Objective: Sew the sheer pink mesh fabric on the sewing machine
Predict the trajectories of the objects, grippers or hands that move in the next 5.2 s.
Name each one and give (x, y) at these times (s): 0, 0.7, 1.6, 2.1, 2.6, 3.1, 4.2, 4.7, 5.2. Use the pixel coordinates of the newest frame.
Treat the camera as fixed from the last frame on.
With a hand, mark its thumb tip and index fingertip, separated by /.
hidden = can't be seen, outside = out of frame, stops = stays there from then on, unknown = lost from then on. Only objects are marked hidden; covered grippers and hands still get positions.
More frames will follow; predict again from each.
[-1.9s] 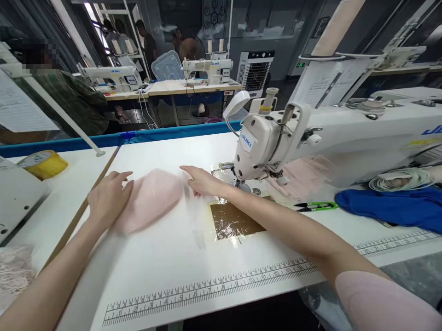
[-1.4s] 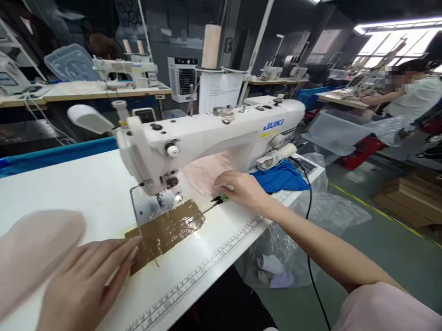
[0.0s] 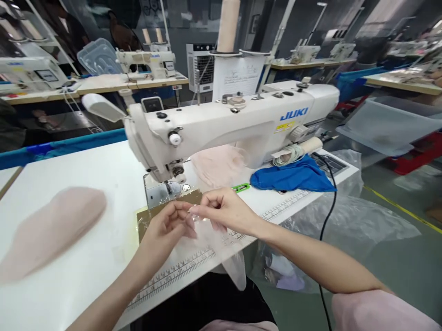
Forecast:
sheer pink mesh fabric piece: (211, 239) (159, 239) (164, 228) (167, 225) (166, 226) (166, 228) (166, 231) (165, 229) (164, 235)
left hand: (192, 220)/(193, 207) (171, 215)/(163, 226) (157, 212)/(165, 211) (157, 214)/(164, 206) (157, 214)/(162, 205) (158, 214)/(158, 213) (157, 216)/(158, 217) (158, 220)/(161, 215) (159, 215)/(162, 216)
right hand: (190, 210)/(206, 219) (168, 218)/(172, 219) (164, 211)/(166, 211) (169, 210)/(167, 208) (169, 208)/(168, 207) (168, 209)/(166, 208) (172, 213)/(166, 213) (169, 208)/(169, 212) (169, 213)/(173, 216)

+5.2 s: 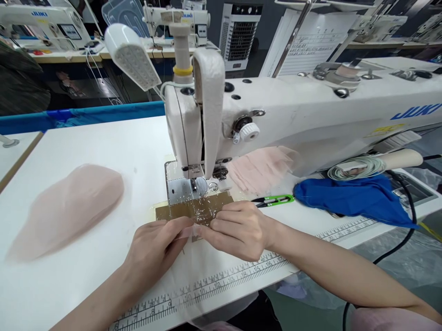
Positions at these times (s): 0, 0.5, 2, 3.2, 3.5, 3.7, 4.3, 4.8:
sheer pink mesh fabric piece: (193, 256) (197, 263) (207, 227) (204, 218) (204, 217) (206, 216) (204, 215) (202, 199)
left hand: (187, 226)/(191, 226) (192, 230)/(193, 226) (196, 214)/(203, 200) (198, 210)/(203, 195) (198, 210)/(200, 193) (196, 211)/(200, 194) (190, 222)/(189, 223) (199, 203)/(184, 219)
right hand: (200, 226)/(205, 229) (202, 231)/(207, 237) (210, 201)/(205, 198) (210, 197)/(209, 197) (210, 195)/(207, 193) (210, 195)/(208, 195) (215, 218)/(221, 218) (214, 193)/(209, 195)

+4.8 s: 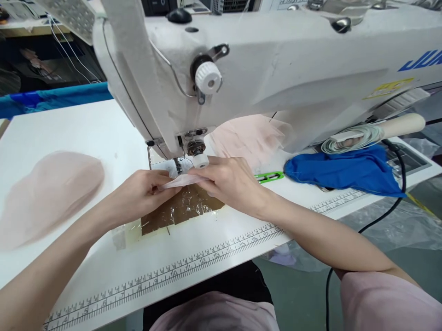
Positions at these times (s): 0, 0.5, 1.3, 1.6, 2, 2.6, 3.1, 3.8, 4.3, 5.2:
sheer pink mesh fabric piece: (182, 180) (185, 199) (182, 186) (181, 182) (178, 180) (178, 173) (182, 182) (181, 176) (179, 175) (178, 173)
left hand: (179, 185)/(164, 202) (176, 209)/(181, 207) (172, 200)/(182, 189) (172, 192)/(180, 180) (169, 192)/(177, 187) (181, 178)/(179, 186) (178, 199)/(182, 192) (171, 190)/(184, 178) (169, 192)/(184, 181) (170, 184)/(179, 173)
right hand: (194, 173)/(191, 176) (198, 198)/(199, 204) (194, 185)/(195, 191) (192, 176)/(192, 183) (194, 176)/(184, 180) (184, 170)/(190, 175) (194, 190)/(195, 197) (194, 178)/(194, 187) (196, 178)/(191, 185) (197, 176)/(192, 181)

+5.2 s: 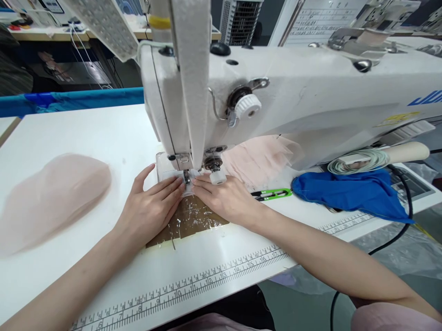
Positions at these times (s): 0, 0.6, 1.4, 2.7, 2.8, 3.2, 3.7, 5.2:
sheer pink mesh fabric piece: (188, 184) (188, 183) (186, 201) (190, 203) (191, 202) (192, 204) (192, 205) (192, 199)
left hand: (180, 195)/(189, 184) (180, 195)/(187, 182) (176, 199)/(187, 189) (187, 204)/(193, 188) (187, 203)/(192, 188) (188, 230)/(192, 207) (184, 214)/(192, 196) (182, 215)/(194, 201)
right hand: (207, 188)/(200, 193) (203, 185)/(198, 190) (200, 197)/(192, 199) (197, 193)/(194, 183) (197, 193)/(194, 183) (197, 202)/(200, 198) (203, 202)/(205, 210) (203, 200)/(201, 207)

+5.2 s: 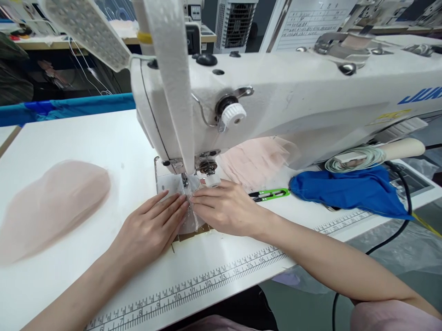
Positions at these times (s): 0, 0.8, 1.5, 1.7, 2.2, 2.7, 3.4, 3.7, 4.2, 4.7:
sheer pink mesh fabric piece: (189, 202) (186, 192) (185, 191) (186, 190) (183, 184) (181, 183) (174, 178) (172, 178) (151, 208) (182, 246)
left hand: (180, 219)/(192, 204) (177, 216)/(191, 202) (181, 220)/(192, 208) (180, 218)/(192, 206) (178, 205)/(188, 191) (180, 213)/(185, 198) (180, 205)/(181, 187) (179, 203)/(180, 183) (190, 244)/(193, 234) (169, 214)/(145, 222)
right hand: (201, 203)/(199, 210) (196, 201)/(196, 207) (202, 202)/(201, 211) (203, 201)/(202, 211) (199, 190)/(198, 198) (205, 193)/(193, 196) (202, 188)/(190, 188) (207, 184)/(194, 187) (190, 214)/(171, 214) (210, 211)/(205, 227)

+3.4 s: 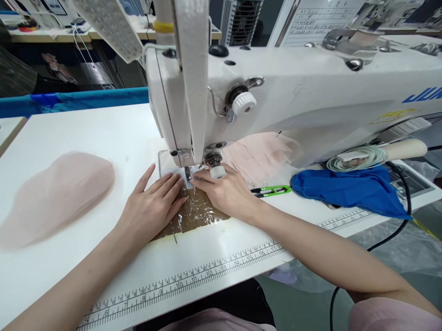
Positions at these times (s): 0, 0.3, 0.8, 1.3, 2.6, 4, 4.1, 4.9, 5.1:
sheer pink mesh fabric piece: (178, 171) (176, 170) (156, 198) (185, 236) (190, 233) (195, 236) (194, 238) (205, 225) (206, 220)
left hand: (184, 197)/(185, 180) (183, 195)/(184, 176) (193, 234)/(196, 225) (172, 205)/(149, 213) (185, 207)/(184, 208) (181, 209)/(186, 210) (185, 214)/(189, 217) (194, 216)/(197, 203) (196, 214)/(198, 197)
right hand: (206, 182)/(194, 181) (210, 178)/(198, 181) (193, 206)/(175, 205) (213, 204)/(208, 219) (192, 205)/(189, 202) (200, 206)/(203, 216) (200, 211)/(204, 220) (198, 189)/(198, 194) (204, 187)/(198, 189)

